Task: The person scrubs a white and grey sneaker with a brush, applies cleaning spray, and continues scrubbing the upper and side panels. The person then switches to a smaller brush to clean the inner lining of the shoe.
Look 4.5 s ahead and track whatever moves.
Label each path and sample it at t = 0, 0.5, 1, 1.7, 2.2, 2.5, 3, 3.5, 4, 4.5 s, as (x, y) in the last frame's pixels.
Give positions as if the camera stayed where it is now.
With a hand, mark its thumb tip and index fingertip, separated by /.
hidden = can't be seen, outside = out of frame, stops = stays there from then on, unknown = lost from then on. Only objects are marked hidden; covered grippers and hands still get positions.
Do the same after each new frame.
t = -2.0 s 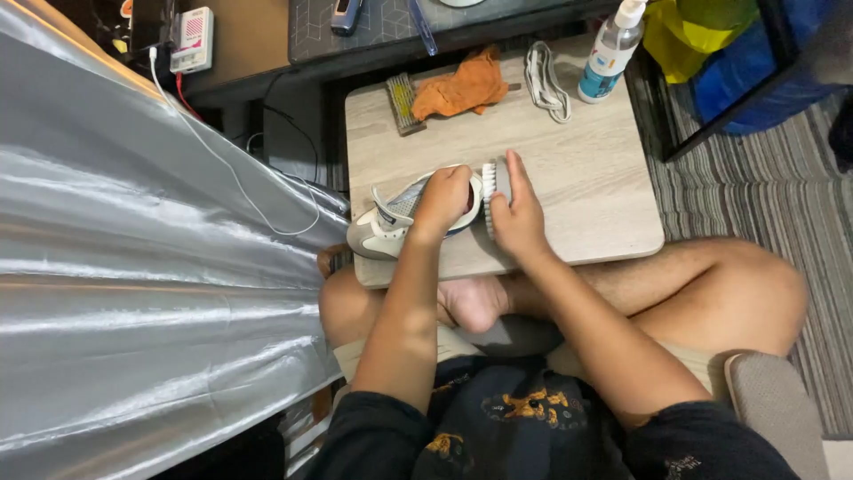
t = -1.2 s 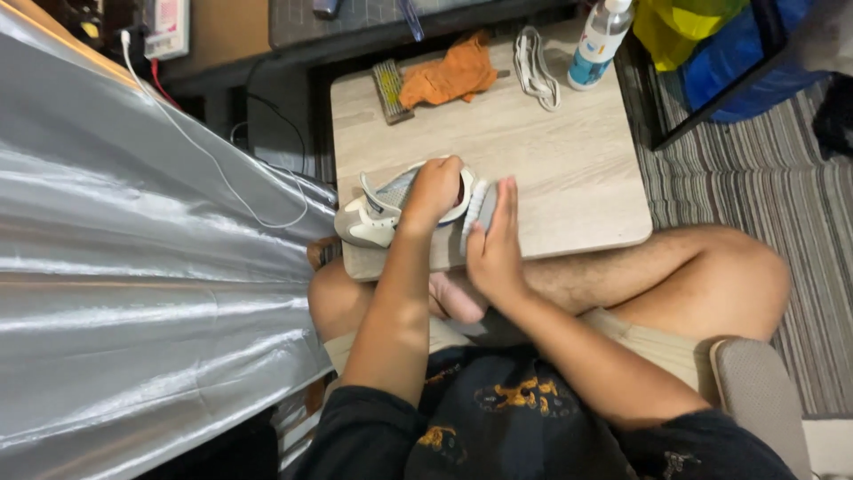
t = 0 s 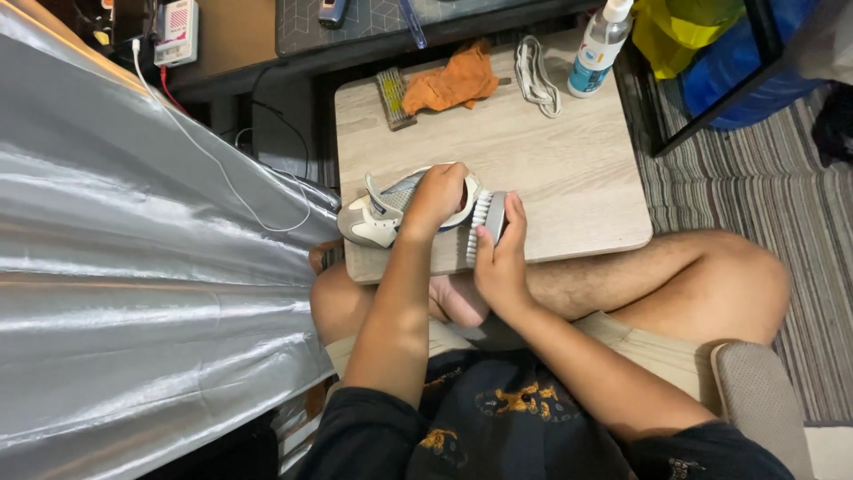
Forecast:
grey oval brush with white bristles: (486, 224) (475, 156) (481, 226) (478, 166) (486, 222) (491, 193) (495, 186) (492, 206) (486, 171) (490, 211)
right hand: (483, 229)/(509, 197) (480, 141)/(477, 116) (481, 237)/(507, 200) (486, 151)/(480, 124) (483, 236)/(513, 196) (496, 188)/(506, 153) (498, 189)/(511, 150) (493, 206)/(515, 171) (495, 166)/(499, 133) (489, 214)/(514, 183)

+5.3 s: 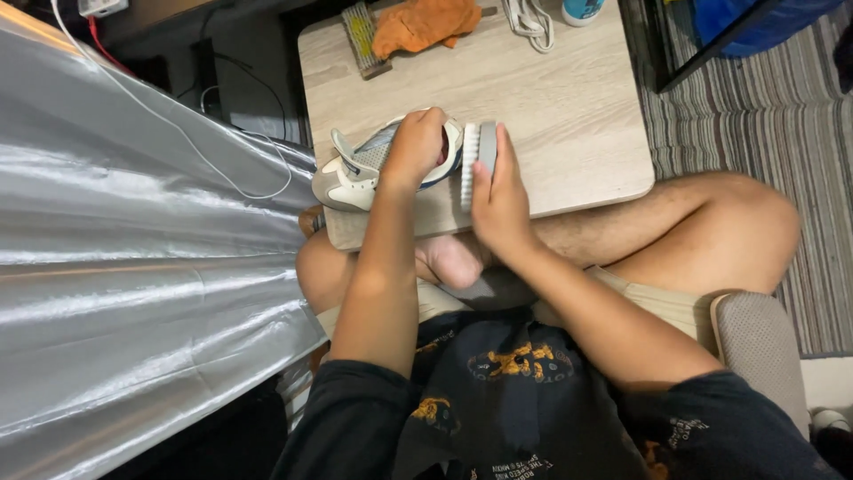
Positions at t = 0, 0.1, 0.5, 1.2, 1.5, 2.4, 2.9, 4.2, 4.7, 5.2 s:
grey oval brush with white bristles: (478, 163) (475, 171) (467, 119) (471, 180) (474, 146) (476, 173) (467, 108) (477, 146) (467, 120) (480, 147)
right hand: (479, 164)/(502, 128) (476, 178)/(502, 139) (479, 102)/(487, 75) (466, 200)/(497, 151) (478, 146)/(496, 107) (470, 189)/(497, 143) (469, 122)/(482, 79) (472, 168)/(480, 124) (467, 135)/(473, 93) (482, 167)/(488, 121)

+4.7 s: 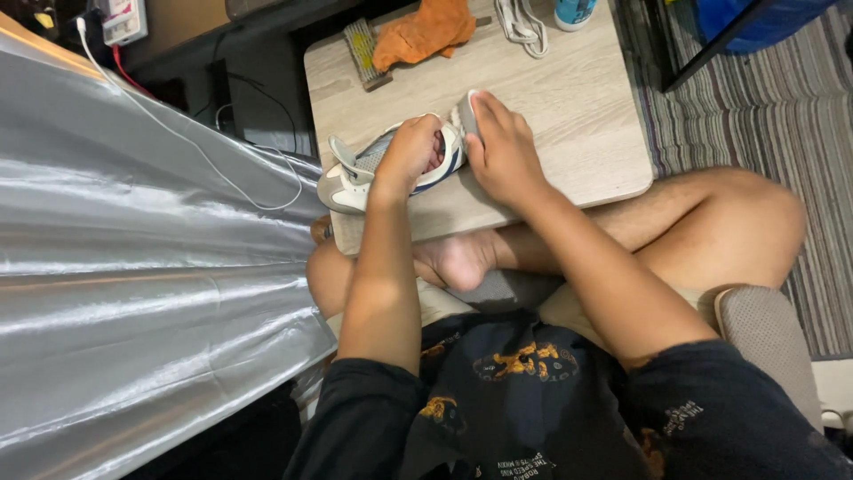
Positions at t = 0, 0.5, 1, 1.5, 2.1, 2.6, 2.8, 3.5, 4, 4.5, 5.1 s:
grey oval brush with white bristles: (465, 123) (478, 148) (465, 121) (475, 152) (458, 111) (473, 172) (477, 151) (474, 149) (468, 121) (467, 109) (476, 151)
right hand: (466, 137)/(470, 97) (481, 167)/(485, 123) (471, 138)/(474, 96) (476, 171)/(482, 128) (460, 126)/(464, 86) (474, 194)/(479, 151) (473, 171)/(480, 130) (474, 165)/(482, 125) (467, 137)/(478, 96) (473, 121)/(481, 81) (472, 169)/(491, 125)

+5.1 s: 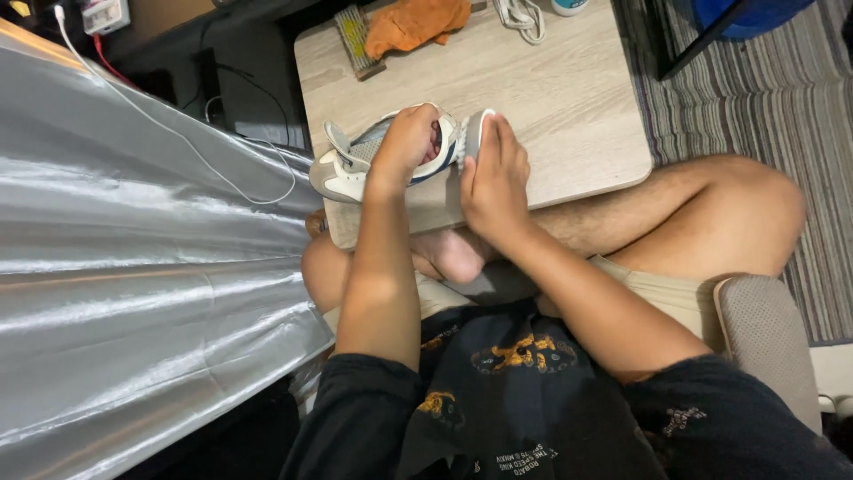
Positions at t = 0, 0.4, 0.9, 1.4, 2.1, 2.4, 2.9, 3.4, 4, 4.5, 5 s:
grey oval brush with white bristles: (472, 141) (465, 96) (473, 139) (466, 112) (459, 100) (466, 120) (472, 138) (469, 128) (468, 122) (470, 127) (473, 145)
right hand: (468, 160)/(488, 115) (462, 111)/(476, 69) (471, 158)/(481, 114) (472, 128)/(474, 88) (461, 117)/(467, 78) (472, 139)/(476, 98) (472, 158)/(477, 118) (473, 145)/(476, 103) (472, 138)/(474, 96) (476, 142)/(478, 102) (471, 165)/(482, 120)

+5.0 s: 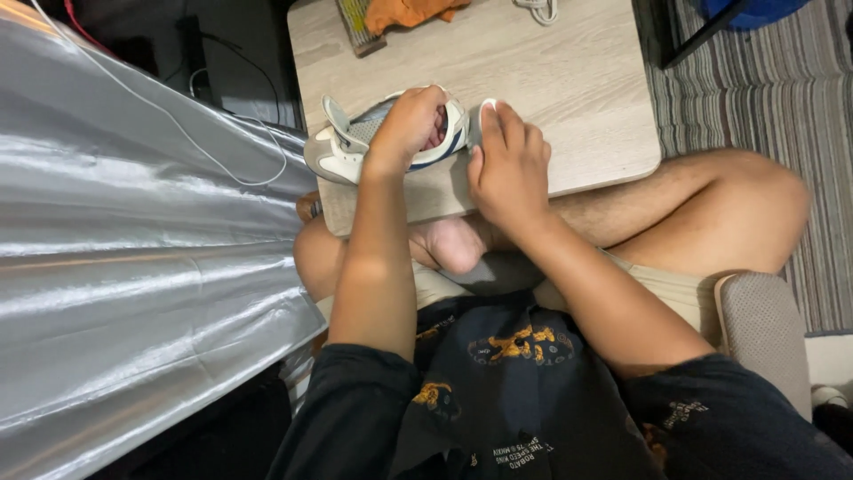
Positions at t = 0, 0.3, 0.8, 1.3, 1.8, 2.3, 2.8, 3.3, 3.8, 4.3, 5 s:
white and grey sneaker: (373, 139) (372, 137) (374, 140) (375, 144) (390, 164) (400, 183) (392, 194) (377, 213) (378, 222) (370, 208) (384, 204)
grey oval brush with white bristles: (477, 132) (465, 88) (481, 193) (535, 127) (532, 121) stops
clear spray bottle with blue label: outside outside outside outside outside outside outside (547, 203) (490, 357) (450, 353) (468, 320)
left hand: (442, 98)/(443, 121) (441, 96)/(441, 118) (446, 97)/(444, 116) (392, 106)/(395, 122) (426, 145)/(420, 151) (417, 131)/(408, 175) (420, 145)/(393, 186) (388, 215)/(379, 225) (385, 230)/(383, 238) (415, 166)/(374, 201) (446, 165)/(396, 198)
right hand: (474, 153)/(487, 105) (467, 113)/(471, 64) (498, 187)/(486, 153) (572, 107)/(556, 106) (577, 99)/(595, 85) outside outside (676, 78)/outside (579, 328)/(537, 215) (478, 297)/(458, 252) (478, 273)/(464, 243)

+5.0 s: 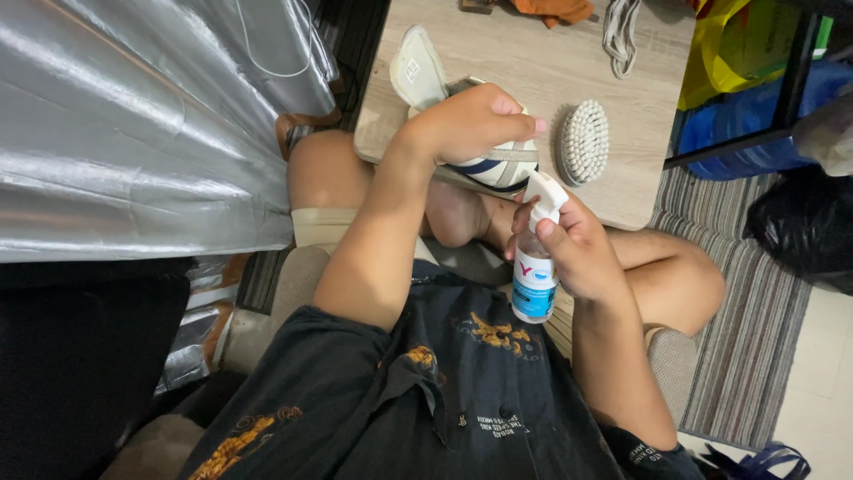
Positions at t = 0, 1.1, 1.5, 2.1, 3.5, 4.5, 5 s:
white and grey sneaker: (473, 133) (468, 105) (466, 96) (449, 89) (446, 98) (440, 107) (439, 105)
grey oval brush with white bristles: (582, 141) (582, 141) (582, 141) (582, 141) (548, 118) (536, 148) (545, 124)
clear spray bottle with blue label: (536, 253) (676, 112) (697, 81) stops
left hand: (545, 127)/(492, 132) (528, 83)/(480, 105) (531, 89)/(494, 115) (533, 110)/(509, 129) (519, 102)/(506, 119) (525, 103)/(514, 119) (528, 100)/(519, 116)
right hand: (541, 226)/(519, 202) (698, 74)/(727, 57) (717, 65)/(770, 45) (616, 121)/(657, 118) (543, 114)/(578, 83) (536, 144)/(567, 117) (558, 110)/(568, 92)

